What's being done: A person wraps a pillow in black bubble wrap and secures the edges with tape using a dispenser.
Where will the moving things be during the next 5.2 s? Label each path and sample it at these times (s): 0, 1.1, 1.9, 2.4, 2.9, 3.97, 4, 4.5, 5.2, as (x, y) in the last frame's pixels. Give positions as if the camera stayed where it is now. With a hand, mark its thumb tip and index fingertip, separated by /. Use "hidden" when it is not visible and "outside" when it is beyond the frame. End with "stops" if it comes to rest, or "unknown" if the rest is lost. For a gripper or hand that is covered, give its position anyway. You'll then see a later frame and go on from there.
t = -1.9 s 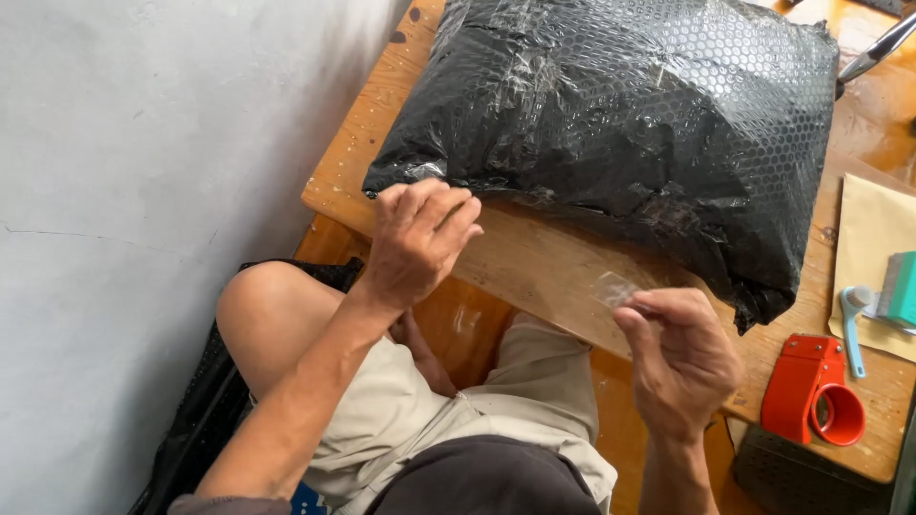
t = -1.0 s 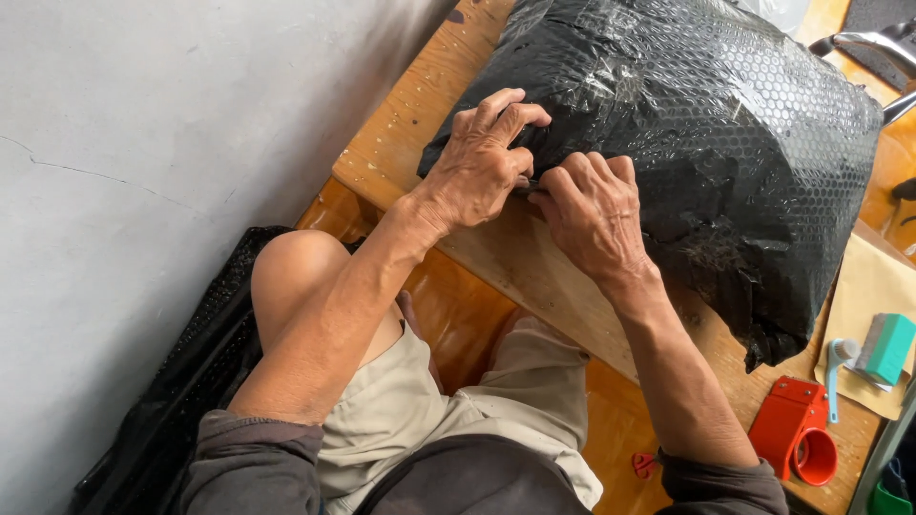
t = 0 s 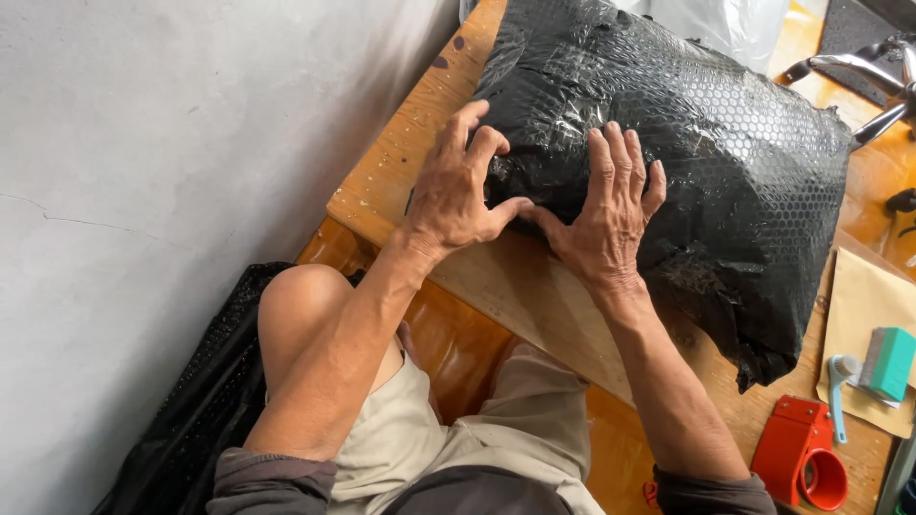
left hand: (528, 204)/(501, 152) (527, 192)/(500, 151) (521, 183)/(502, 151) (511, 220)/(499, 152) (512, 210)/(502, 151) (508, 208)/(499, 145) (507, 208)/(499, 145) (540, 232)/(516, 131) (647, 248)/(662, 254)
right hand: (519, 209)/(594, 135) (526, 206)/(579, 150) (511, 199)/(572, 149) (518, 224)/(574, 152) (537, 204)/(575, 153) (529, 218)/(582, 155) (528, 218)/(580, 154) (633, 234)/(718, 193) (742, 351)/(795, 347)

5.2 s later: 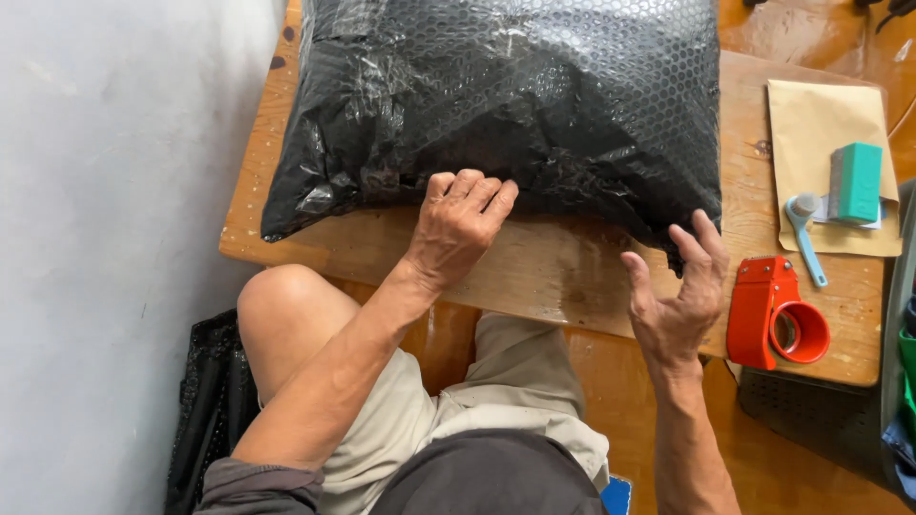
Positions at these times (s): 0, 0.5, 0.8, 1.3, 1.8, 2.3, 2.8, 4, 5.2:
red tape dispenser: (771, 313) (771, 313) (772, 309) (774, 306) (790, 316) (790, 316) (766, 301) (530, 376) (510, 386)
left hand: (491, 185)/(507, 186) (529, 177)/(545, 152) (558, 163)/(541, 164) (540, 153)/(542, 144) (535, 154)/(539, 150) (539, 190)/(521, 200) (548, 319)/(554, 288) (454, 311)/(494, 300) (480, 313)/(474, 297)
right hand: (632, 251)/(674, 229) (748, 319)/(809, 319) (720, 321)/(787, 320) (718, 311)/(786, 314) (548, 162)/(583, 158) (542, 158)/(571, 158) (732, 305)/(774, 314) (528, 398)/(525, 377) (507, 426)/(524, 402)

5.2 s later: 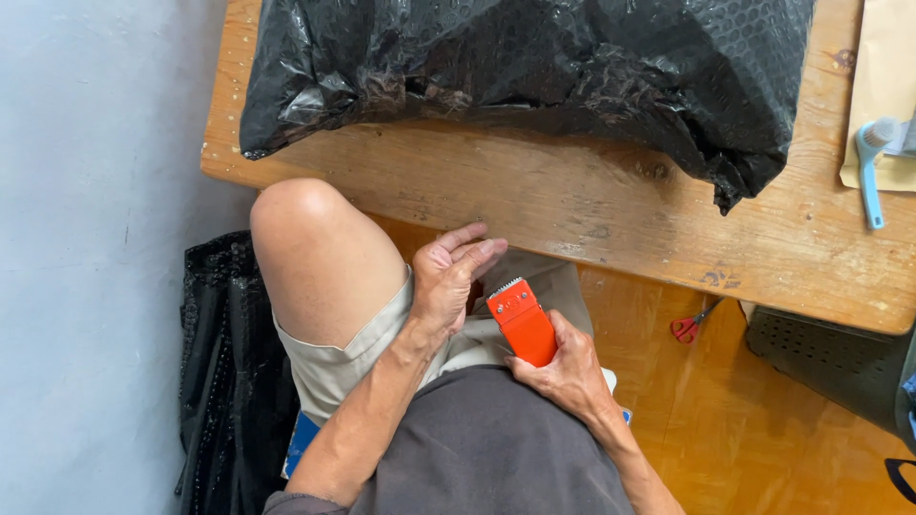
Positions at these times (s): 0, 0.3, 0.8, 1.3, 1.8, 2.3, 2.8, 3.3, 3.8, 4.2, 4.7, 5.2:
red tape dispenser: (522, 322) (520, 322) (527, 319) (749, 297) (830, 253) (819, 261) stops
piece of clear tape: hidden hidden hidden (535, 258) (542, 234) (535, 240) (533, 271) (565, 186) (506, 143) (501, 110) (498, 115) (516, 157)
left hand: (494, 244)/(487, 225) (491, 244)/(482, 225) (525, 280)/(521, 245) (539, 296)/(541, 204) (423, 245)/(520, 189) (414, 272)/(484, 188) (496, 350)/(476, 215) (487, 137)/(504, 101) (480, 103)/(496, 77) (482, 105)/(491, 79) (495, 125)/(498, 62) (455, 103)/(495, 53)
right hand: (516, 361)/(535, 338) (515, 364)/(533, 342) (512, 354)/(535, 341) (704, 305)/(759, 323) (776, 241)/(832, 257) (554, 250)/(546, 250) (562, 289)/(567, 294) (567, 176)/(579, 175) (519, 131)/(537, 137) (506, 99)/(527, 105) (512, 106)/(529, 115) (564, 155)/(548, 181)

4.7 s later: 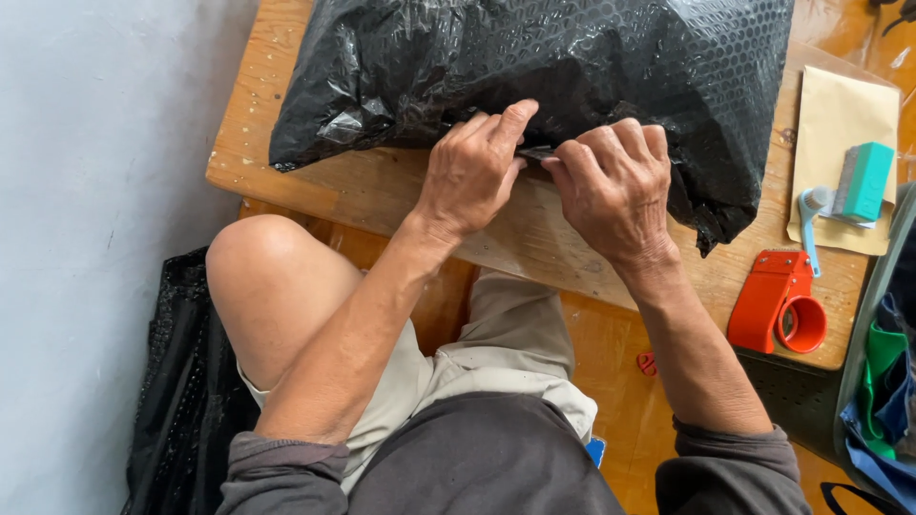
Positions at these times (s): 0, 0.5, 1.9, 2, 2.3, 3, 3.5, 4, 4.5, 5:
piece of clear tape: (535, 154) (544, 189) (545, 142) (548, 139) (561, 135) (601, 140) (608, 145) (610, 125) (626, 104) (626, 104)
left hand: (516, 163)/(534, 109) (483, 140)/(529, 100) (514, 148)/(526, 109) (516, 149)/(527, 112) (520, 145)/(535, 118) (544, 148)/(547, 144) (547, 155)/(554, 145) (539, 134)/(519, 81) (542, 109)/(502, 3) (531, 103)/(507, 14)
right hand: (550, 148)/(563, 157) (598, 194)/(582, 216) (528, 140)/(636, 74) (540, 135)/(628, 78) (546, 141)/(571, 133) (549, 150)/(559, 132) (552, 150)/(563, 159) (561, 127)/(568, 137) (552, 111)/(628, 87) (542, 106)/(629, 79)

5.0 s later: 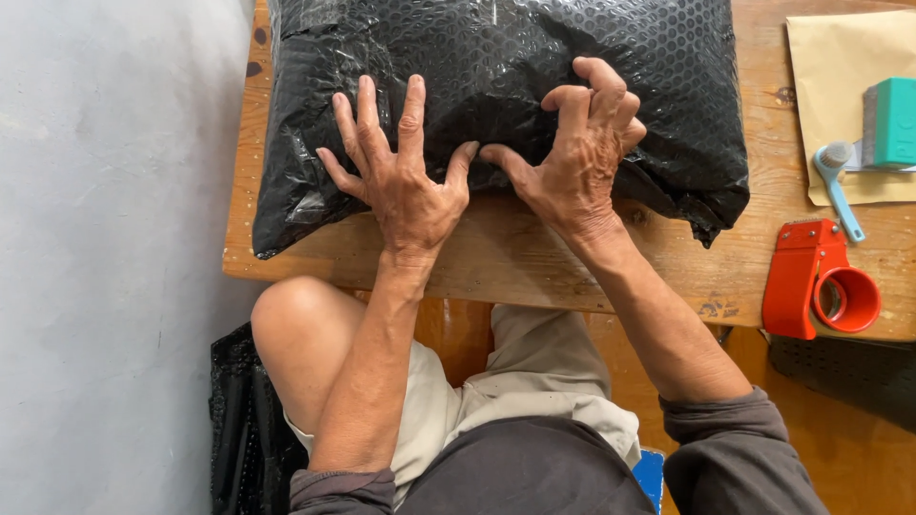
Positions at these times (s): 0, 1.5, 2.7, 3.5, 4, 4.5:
pillow wrapped in black bubble wrap: (498, 74) (498, 74) (498, 74) (498, 74) (498, 74) (475, 70)
left hand: (472, 146)/(417, 83) (473, 137)/(413, 91) (481, 156)/(416, 95) (482, 166)/(430, 96) (517, 163)/(475, 90) (639, 175)/(631, 189)
right hand: (479, 148)/(549, 107) (465, 166)/(540, 115) (503, 164)/(535, 131) (541, 162)/(565, 94) (664, 224)/(696, 205) (673, 200)/(686, 200)

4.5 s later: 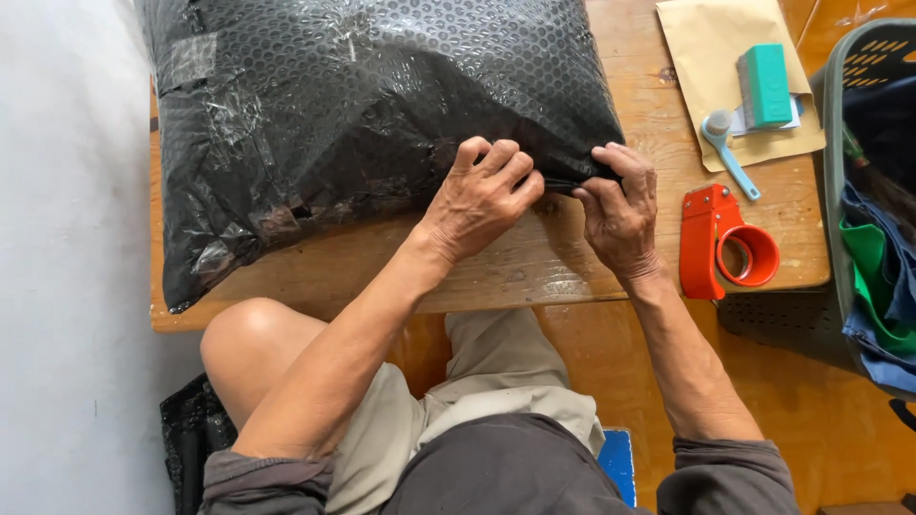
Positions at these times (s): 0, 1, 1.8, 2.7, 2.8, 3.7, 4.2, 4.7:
pillow wrapped in black bubble wrap: (379, 93) (379, 93) (372, 99) (365, 96) (369, 94) (360, 100) (367, 95) (372, 100)
left hand: (530, 170)/(527, 184) (518, 183)/(513, 194) (520, 193)/(509, 199) (412, 202)/(399, 153) (320, 208)/(281, 167) (161, 263)/(141, 269) (148, 289)/(130, 292) (142, 310)/(123, 294)
right hand: (571, 187)/(584, 186) (587, 206)/(596, 225) (566, 223)/(591, 224) (530, 203)/(546, 211) (531, 204)/(545, 212) (537, 212)/(565, 208) (537, 209)/(564, 204) (533, 213)/(557, 208)

